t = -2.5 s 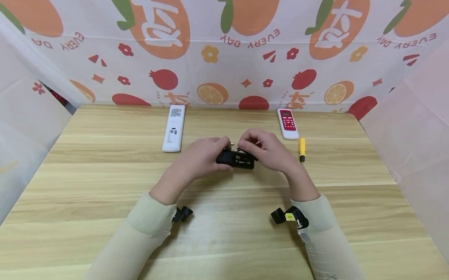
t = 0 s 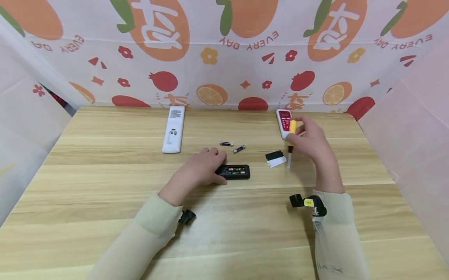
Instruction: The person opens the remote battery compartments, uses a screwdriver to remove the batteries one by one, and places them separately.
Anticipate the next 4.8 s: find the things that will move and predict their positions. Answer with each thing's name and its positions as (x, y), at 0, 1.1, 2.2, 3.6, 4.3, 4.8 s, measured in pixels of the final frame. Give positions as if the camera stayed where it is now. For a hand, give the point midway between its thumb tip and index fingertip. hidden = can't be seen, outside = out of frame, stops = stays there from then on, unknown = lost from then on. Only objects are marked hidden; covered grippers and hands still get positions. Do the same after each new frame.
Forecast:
yellow-handled screwdriver: (291, 142) (235, 152) (241, 170) (238, 151) (239, 154) (242, 170)
black and gold battery: (237, 170) (236, 169) (233, 165) (230, 151) stops
right hand: (277, 127) (229, 145) (230, 174) (228, 151) (227, 159) (229, 179)

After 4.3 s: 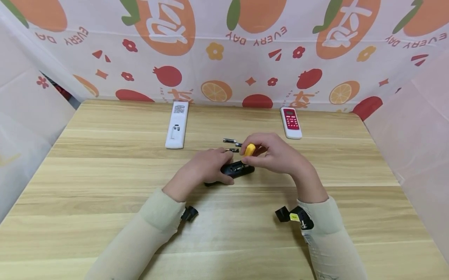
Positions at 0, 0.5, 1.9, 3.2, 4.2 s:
black remote control: (230, 171) (229, 172) (228, 173) (226, 115) (231, 127)
yellow-handled screwdriver: (247, 155) (249, 171) (259, 136) (296, 154) (302, 161)
black and gold battery: (241, 168) (237, 167) (227, 154) stops
left hand: (220, 176) (219, 176) (215, 176) (216, 121) (233, 121)
right hand: (231, 158) (233, 178) (243, 133) (278, 136) (286, 146)

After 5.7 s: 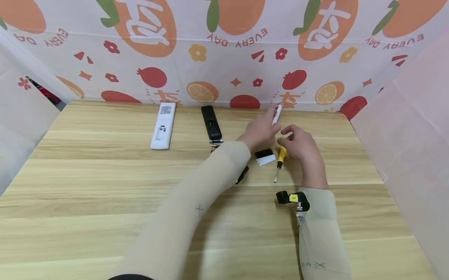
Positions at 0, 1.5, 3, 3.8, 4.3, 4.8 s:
white remote with red face: (276, 117) (243, 129) (226, 141) (223, 142) (219, 144) (218, 156)
small white battery cover: hidden (257, 141) (240, 140) (241, 142) (258, 134) (257, 148)
dark green and gold battery: hidden hidden hidden hidden (238, 144) (237, 157)
dark green and gold battery: hidden hidden hidden hidden (234, 144) (233, 157)
left hand: (266, 120) (214, 132) (218, 143) (216, 144) (214, 147) (213, 160)
right hand: (269, 136) (244, 121) (225, 136) (223, 138) (242, 132) (245, 149)

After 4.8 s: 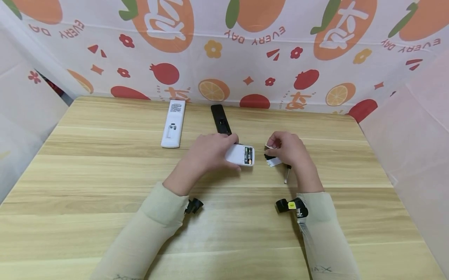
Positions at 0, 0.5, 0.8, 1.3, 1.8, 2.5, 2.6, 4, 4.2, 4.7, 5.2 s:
yellow-handled screwdriver: (288, 169) (288, 169) (289, 162) (283, 156) (252, 140) (240, 144) (238, 145) (229, 147) (225, 149) (232, 143) (236, 142)
white remote with red face: (232, 154) (226, 167) (224, 171) (222, 172) (222, 170) (221, 173) (221, 173) (221, 170) stops
dark green and gold battery: (250, 156) (242, 168) (241, 168) (239, 164) (237, 160) stops
dark green and gold battery: (247, 156) (239, 168) (237, 168) (235, 165) (234, 161) (232, 162) (232, 162) hidden hidden (229, 159) (228, 159)
silver and dark blue battery: (239, 145) (239, 145) (239, 145) (239, 145) (246, 136) hidden hidden hidden hidden hidden hidden
left hand: (226, 158) (219, 170) (217, 173) (215, 171) (217, 163) (216, 168) (215, 168) (216, 164) (218, 162) (214, 164) (212, 163)
right hand: (257, 149) (269, 141) (274, 144) (268, 137) (245, 129) (227, 140) (224, 143) (215, 149) (212, 151) (220, 143) (226, 138)

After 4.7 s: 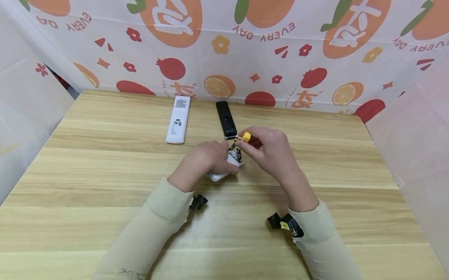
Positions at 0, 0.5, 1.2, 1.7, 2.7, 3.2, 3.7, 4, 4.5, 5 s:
yellow-handled screwdriver: (244, 142) (249, 140) (246, 142) (245, 141) (254, 143) (256, 140) (252, 140) (247, 142) (243, 145) (238, 145)
dark green and gold battery: (239, 155) (241, 156) hidden hidden (246, 162) (244, 149) (242, 145) stops
left hand: (219, 161) (217, 161) (217, 163) (218, 163) (216, 164) (213, 170) (215, 168) (217, 168) stops
right hand: (226, 140) (232, 136) (229, 140) (231, 140) (237, 141) (239, 139) (237, 134) (232, 138) (228, 141) (221, 149)

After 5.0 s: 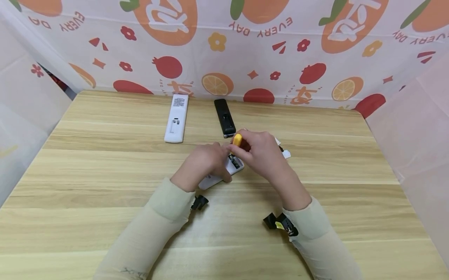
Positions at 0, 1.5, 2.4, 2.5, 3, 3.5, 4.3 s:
yellow-handled screwdriver: (236, 144) (241, 144) (256, 136) (254, 136) (258, 132) (267, 131) (279, 130)
white remote with red face: (222, 172) (220, 168) (219, 169) (219, 170) (220, 175) (214, 157) (203, 119)
dark green and gold battery: (234, 162) (235, 157) (245, 150) (243, 150) stops
left hand: (218, 165) (215, 163) (214, 163) (213, 164) (214, 175) (207, 159) (200, 126)
right hand: (219, 148) (221, 147) (239, 137) (237, 136) (242, 131) (253, 122) (267, 108)

